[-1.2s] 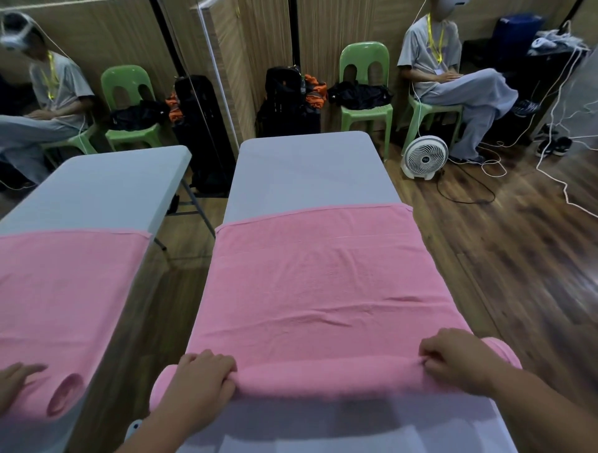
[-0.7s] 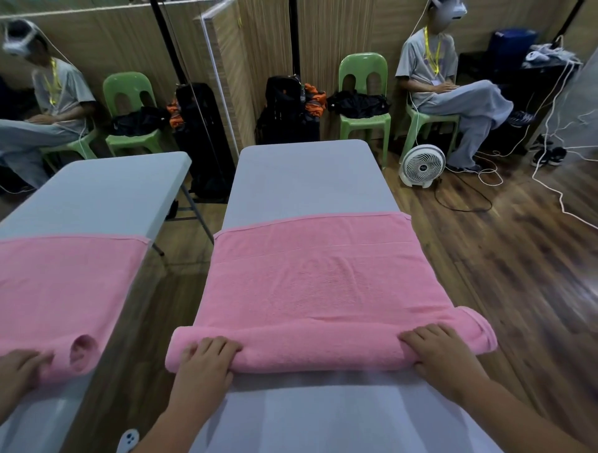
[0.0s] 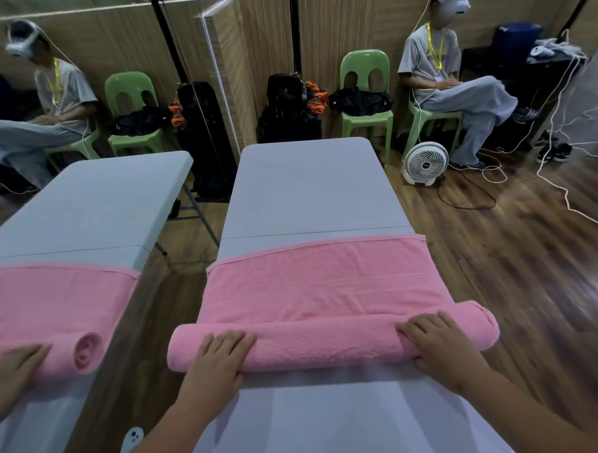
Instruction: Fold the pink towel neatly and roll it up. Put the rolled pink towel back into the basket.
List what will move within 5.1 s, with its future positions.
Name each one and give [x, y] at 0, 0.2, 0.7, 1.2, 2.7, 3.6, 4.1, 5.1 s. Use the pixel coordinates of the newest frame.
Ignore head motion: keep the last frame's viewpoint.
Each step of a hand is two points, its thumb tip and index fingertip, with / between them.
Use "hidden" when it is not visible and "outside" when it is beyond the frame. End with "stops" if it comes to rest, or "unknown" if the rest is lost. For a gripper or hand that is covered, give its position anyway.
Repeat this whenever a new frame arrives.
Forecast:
pink towel: [327, 310] [330, 329] [332, 336] [332, 349] [324, 346] outside outside outside
left hand: [236, 387]/[246, 354] [235, 384]/[238, 378] [243, 395]/[249, 358] [243, 338]/[244, 327] [296, 355]/[301, 307] outside outside outside
right hand: [422, 371]/[404, 340] [424, 368]/[412, 356] [418, 387]/[404, 345] [413, 331]/[404, 320] [354, 363]/[339, 306] outside outside outside

